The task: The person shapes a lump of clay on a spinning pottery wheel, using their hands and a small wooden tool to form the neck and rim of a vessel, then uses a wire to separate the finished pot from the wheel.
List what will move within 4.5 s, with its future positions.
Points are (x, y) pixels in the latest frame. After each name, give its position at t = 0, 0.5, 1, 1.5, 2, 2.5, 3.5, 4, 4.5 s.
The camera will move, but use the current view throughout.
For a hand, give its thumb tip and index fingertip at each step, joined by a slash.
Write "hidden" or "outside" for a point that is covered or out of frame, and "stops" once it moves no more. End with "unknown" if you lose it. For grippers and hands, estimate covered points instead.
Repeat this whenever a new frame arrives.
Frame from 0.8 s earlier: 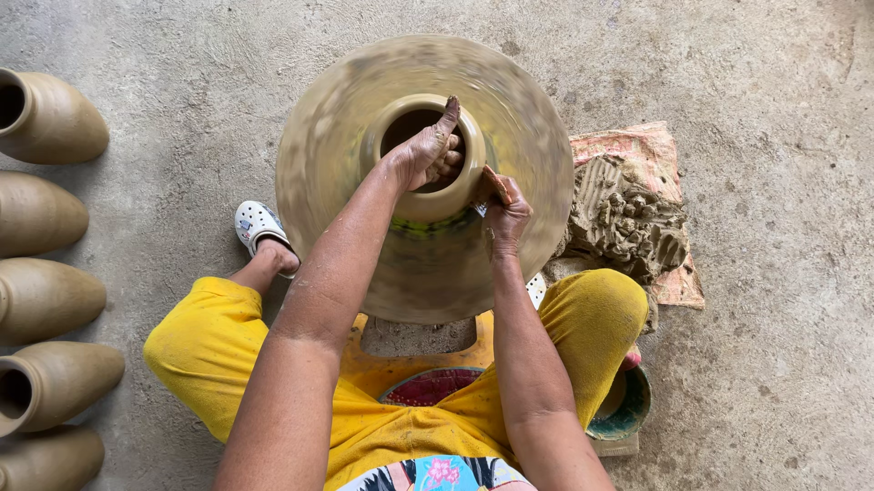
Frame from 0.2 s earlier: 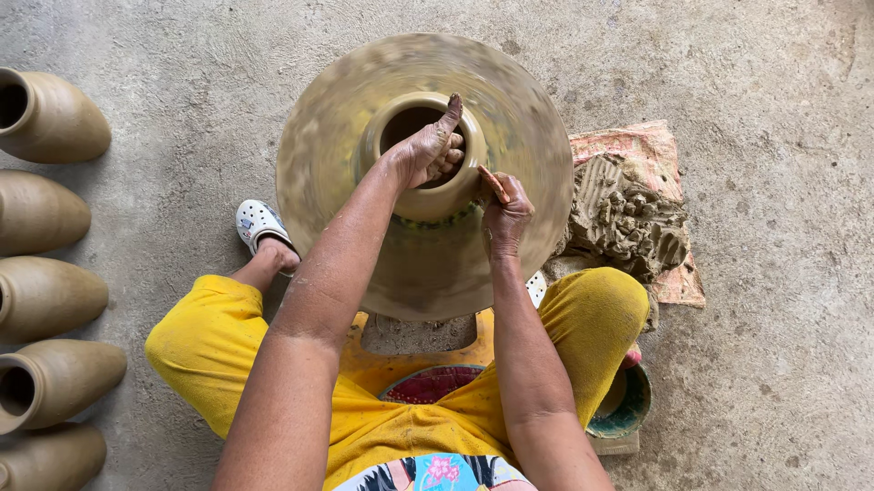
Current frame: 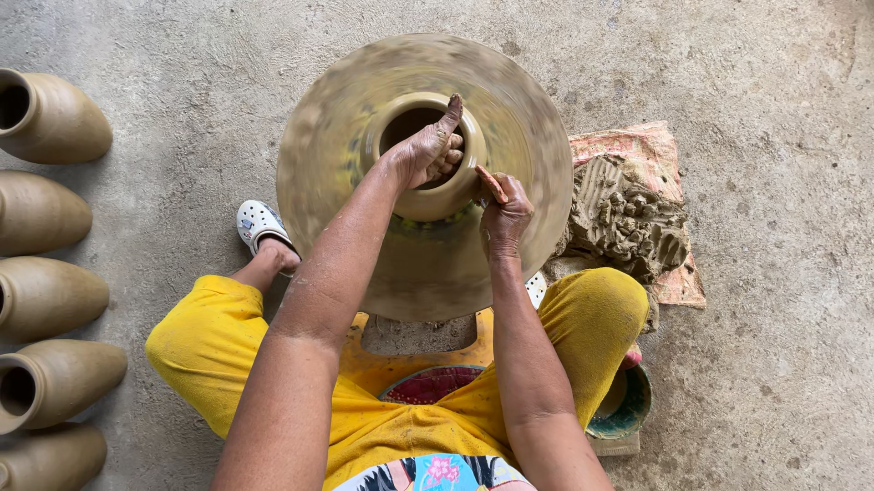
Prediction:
small flat wooden shaping tool: (492, 184) (486, 183) (482, 185) (476, 185) (471, 187) (464, 189) (687, 342) hidden hidden
round pottery wheel: (425, 179) (425, 179) (425, 179) (425, 179) (425, 179) (425, 179) (427, 178) (415, 181) (416, 158)
left hand: (452, 97)/(442, 145) (452, 98)/(440, 146) (453, 100)/(445, 150) (453, 101)/(452, 154) (457, 106)/(461, 144) (460, 109)/(461, 145) (306, 153)/(264, 127) (320, 253)/(303, 249) (411, 281)/(410, 285)
right hand: (493, 191)/(486, 175) (492, 185)/(486, 178) (491, 186)/(488, 177) (492, 192)/(486, 176) (491, 198)/(485, 178) (487, 197)/(483, 183) (688, 337)/(674, 328) (651, 364)/(659, 358) unknown

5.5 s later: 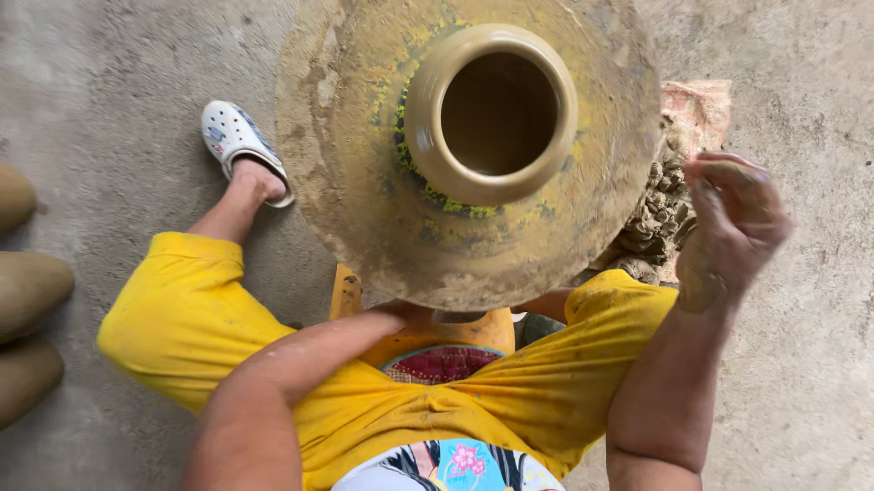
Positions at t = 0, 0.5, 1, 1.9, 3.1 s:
thin cutting wire: hidden (458, 325) (424, 335) (507, 104) hidden
left hand: (431, 296)/(434, 287) (443, 351)/(446, 328) (374, 283)/(380, 272) (315, 71)/(385, 86) (381, 150)/(381, 146)
right hand: (697, 179)/(708, 172) (476, 302)/(441, 310) (451, 332)/(439, 335) (715, 126)/(687, 121) (550, 158)/(542, 147)

